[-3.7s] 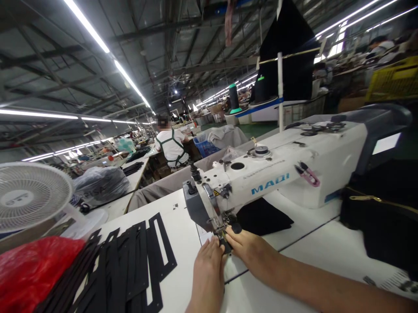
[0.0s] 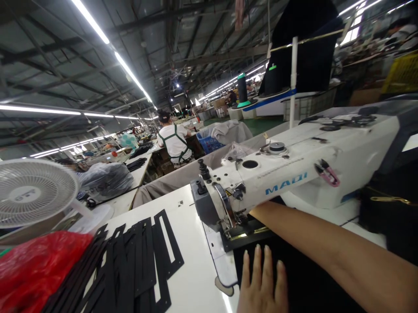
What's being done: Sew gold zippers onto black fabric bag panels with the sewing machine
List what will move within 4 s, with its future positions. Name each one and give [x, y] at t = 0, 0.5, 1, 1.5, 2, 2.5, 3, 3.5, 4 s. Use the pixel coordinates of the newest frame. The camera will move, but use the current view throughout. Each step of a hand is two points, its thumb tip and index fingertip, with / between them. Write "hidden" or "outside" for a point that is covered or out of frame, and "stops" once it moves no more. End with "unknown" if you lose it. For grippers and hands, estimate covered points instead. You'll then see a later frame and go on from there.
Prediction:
black fabric panel with gold zipper: [287, 256] [289, 280] [293, 287] [284, 280] [283, 266] [300, 274] outside outside outside
left hand: [284, 288]/[286, 263] [228, 253]/[232, 245] [230, 248]/[236, 249] [229, 246]/[233, 247] [225, 249]/[234, 246] [238, 285]/[233, 262] outside outside outside

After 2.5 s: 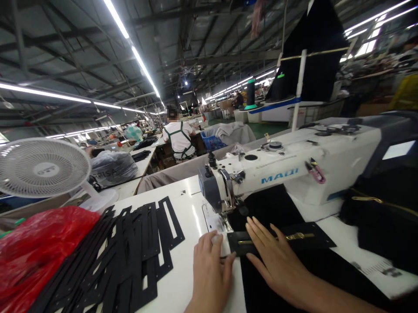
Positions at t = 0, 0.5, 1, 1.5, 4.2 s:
black fabric panel with gold zipper: [281, 248] [303, 279] [305, 288] [294, 300] hidden
black slotted rectangular strip: [171, 222] [171, 222] [171, 222] [171, 222] [172, 235]
left hand: [229, 254]/[227, 237] [266, 304]/[255, 278] [262, 298]/[248, 279] outside [198, 254]/[202, 243]
right hand: [248, 252]/[243, 228] [310, 295]/[294, 268] [322, 290]/[335, 311] [344, 312]/outside unknown

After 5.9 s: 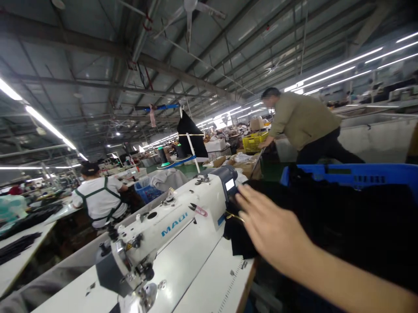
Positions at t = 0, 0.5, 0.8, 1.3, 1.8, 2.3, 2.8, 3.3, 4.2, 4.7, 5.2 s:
black fabric panel with gold zipper: [261, 217] [202, 292] [207, 286] [216, 298] [215, 301] [211, 289] [198, 278] [208, 310] [210, 310] [206, 307] [203, 296]
right hand: [239, 220]/[233, 203] [210, 305]/[207, 308] outside [230, 267]/[219, 269] [173, 288]/[168, 293] [208, 250]/[214, 252] [197, 240]/[195, 241] unknown

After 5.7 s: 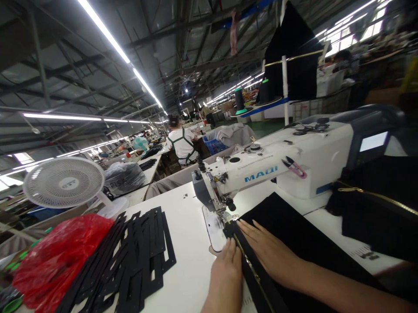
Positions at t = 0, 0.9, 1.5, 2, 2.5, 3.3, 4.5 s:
black fabric panel with gold zipper: [287, 248] [279, 242] [284, 234] [285, 230] [285, 236] [269, 226] [276, 237]
black slotted rectangular strip: [248, 265] [245, 244] [249, 230] [252, 223] [251, 234] [236, 234] [238, 241]
left hand: [227, 258]/[238, 244] [230, 241]/[237, 230] [225, 244]/[232, 230] unknown
right hand: [246, 251]/[233, 234] [247, 245]/[232, 228] [240, 247]/[231, 223] [240, 246]/[232, 222] [246, 245]/[237, 220] [235, 241]/[223, 223] [236, 240]/[224, 222]

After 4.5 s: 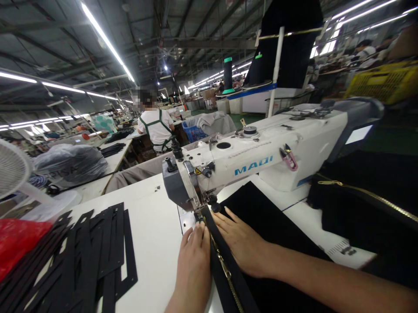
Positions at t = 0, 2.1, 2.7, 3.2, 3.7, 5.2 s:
black fabric panel with gold zipper: [261, 239] [246, 217] [247, 216] [250, 219] [250, 220] [241, 202]
black slotted rectangular strip: [222, 259] [207, 229] [206, 236] [212, 234] [210, 235] [204, 218]
left hand: [200, 241]/[211, 226] [199, 236]/[208, 231] [192, 240]/[198, 234] [213, 266]/[220, 256] [211, 270]/[220, 261] [196, 234]/[207, 227]

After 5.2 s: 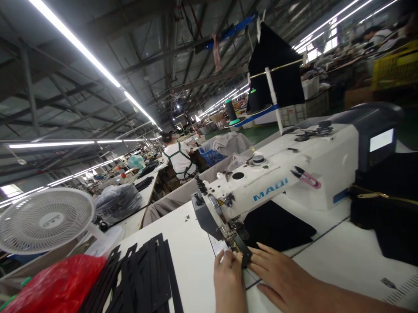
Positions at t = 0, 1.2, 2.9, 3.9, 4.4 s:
black fabric panel with gold zipper: [274, 228] [266, 224] [305, 273] hidden hidden
black slotted rectangular strip: [239, 246] [235, 246] [267, 241] hidden hidden
left hand: [234, 265]/[245, 257] [233, 256]/[238, 255] outside/[277, 300] unknown
right hand: [263, 286]/[242, 269] [247, 253]/[237, 253] unknown

